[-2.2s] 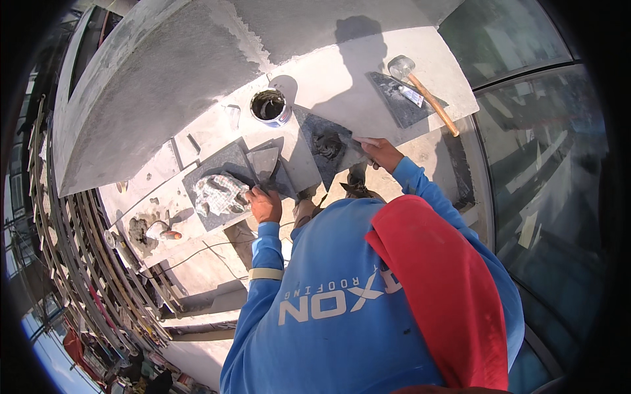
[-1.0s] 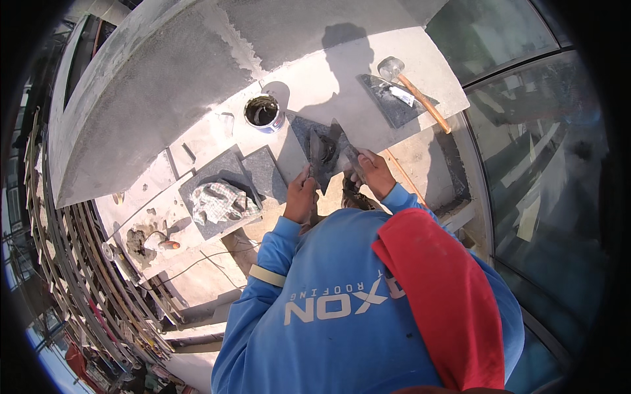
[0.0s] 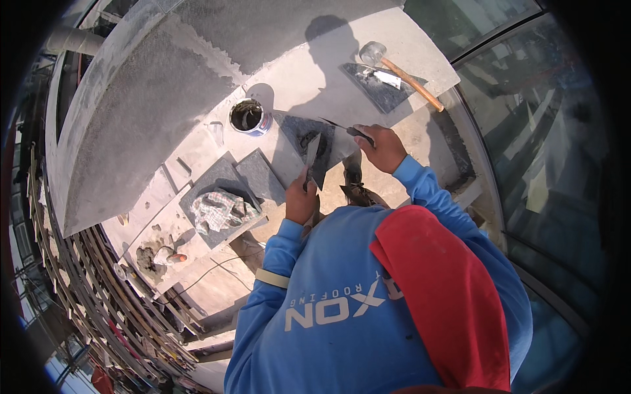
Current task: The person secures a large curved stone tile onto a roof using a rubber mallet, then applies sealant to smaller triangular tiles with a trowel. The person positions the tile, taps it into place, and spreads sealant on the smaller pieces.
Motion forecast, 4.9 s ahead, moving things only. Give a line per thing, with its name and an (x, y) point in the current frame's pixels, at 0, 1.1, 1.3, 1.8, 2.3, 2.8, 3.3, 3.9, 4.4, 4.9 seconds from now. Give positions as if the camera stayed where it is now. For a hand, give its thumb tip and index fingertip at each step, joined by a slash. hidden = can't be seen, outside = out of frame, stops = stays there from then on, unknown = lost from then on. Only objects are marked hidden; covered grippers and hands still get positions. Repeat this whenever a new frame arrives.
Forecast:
wide-blade putty knife: (311, 160) (267, 188) (265, 183) (264, 179) (259, 174) (264, 171) (266, 173) (263, 180) stops
narrow sealant-smeared putty knife: (344, 128) (345, 155) (335, 171) (330, 184) (337, 153) (323, 132) (328, 151) (334, 174) (309, 153) (333, 147)
left hand: (311, 182)/(306, 160) (273, 212)/(264, 195) (270, 209)/(261, 190) (258, 204)/(257, 184) (254, 201)/(252, 181) (263, 199)/(258, 180) (263, 201)/(259, 181) (259, 208)/(256, 188) (255, 207)/(251, 188) (257, 209)/(251, 189)
right hand: (355, 141)/(355, 127) (351, 157)/(353, 164) (342, 178)/(342, 186) (333, 197)/(329, 203) (340, 159)/(338, 167) (338, 140)/(329, 131) (334, 157)/(331, 145) (349, 186)/(343, 186) (314, 149)/(309, 154) (338, 154)/(342, 160)

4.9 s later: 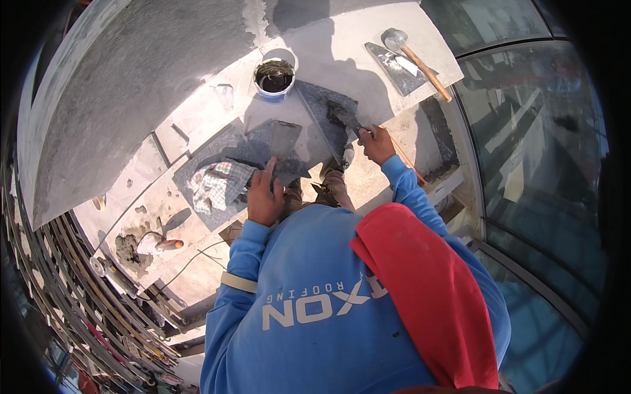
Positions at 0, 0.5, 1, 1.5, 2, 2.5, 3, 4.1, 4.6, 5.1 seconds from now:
wide-blade putty knife: (282, 149) (291, 144) (309, 145) (326, 150) (314, 164) (314, 156) (323, 153) (324, 158) (324, 152) (318, 166)
narrow sealant-smeared putty knife: (353, 122) (344, 119) (339, 115) (366, 108) (330, 97) (348, 109) (367, 110) (342, 113) (358, 108) (336, 96)
left hand: (277, 181)/(273, 158) (286, 178)/(282, 154) (319, 176)/(308, 154) (343, 176)/(326, 161) (334, 191)/(317, 177) (332, 181)/(315, 168) (337, 179)/(322, 164) (340, 182)/(325, 166) (338, 178)/(324, 162) (336, 190)/(319, 178)
right hand: (360, 129)/(360, 136) (352, 120)/(363, 133) (349, 115)/(359, 118) (370, 102)/(369, 107) (329, 89)/(331, 90) (369, 114)/(351, 108) (379, 104)/(369, 106) (360, 112)/(345, 109) (365, 101)/(355, 103) (354, 92)/(342, 92)

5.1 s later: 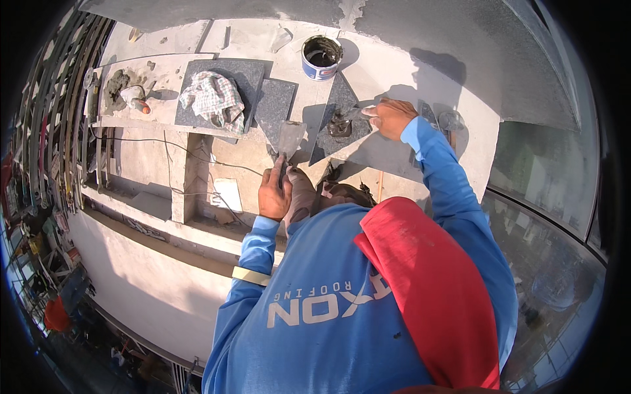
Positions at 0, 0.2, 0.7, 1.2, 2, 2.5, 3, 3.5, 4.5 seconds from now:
wide-blade putty knife: (289, 147) (289, 153) (292, 143) (294, 144) (295, 142) (294, 138) (297, 137) (300, 143) (305, 144)
narrow sealant-smeared putty knife: (359, 112) (350, 129) (378, 129) (346, 156) (357, 123) (354, 120) (363, 128) (362, 127) (375, 134)
left hand: (285, 179)/(281, 156) (286, 182)/(281, 161) (289, 174)/(285, 151) (289, 176)/(286, 153) (292, 173)/(288, 151) (289, 170)/(286, 147) (289, 168)/(288, 145) (290, 172)/(283, 151) (296, 174)/(288, 150)
right hand: (375, 122)/(367, 115) (365, 149)/(356, 134) (391, 131)/(385, 129) (359, 158)/(353, 158) (371, 141)/(365, 127) (367, 132)/(358, 120) (384, 142)/(371, 133) (372, 126)/(365, 123) (388, 143)/(383, 137)

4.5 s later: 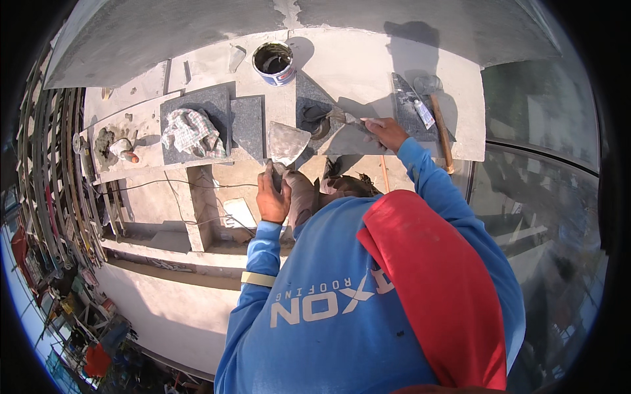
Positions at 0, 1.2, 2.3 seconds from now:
narrow sealant-smeared putty knife: (352, 120) (358, 111) (325, 100)
right hand: (367, 125)/(362, 121) (363, 100)/(364, 101) (339, 105)/(333, 94)

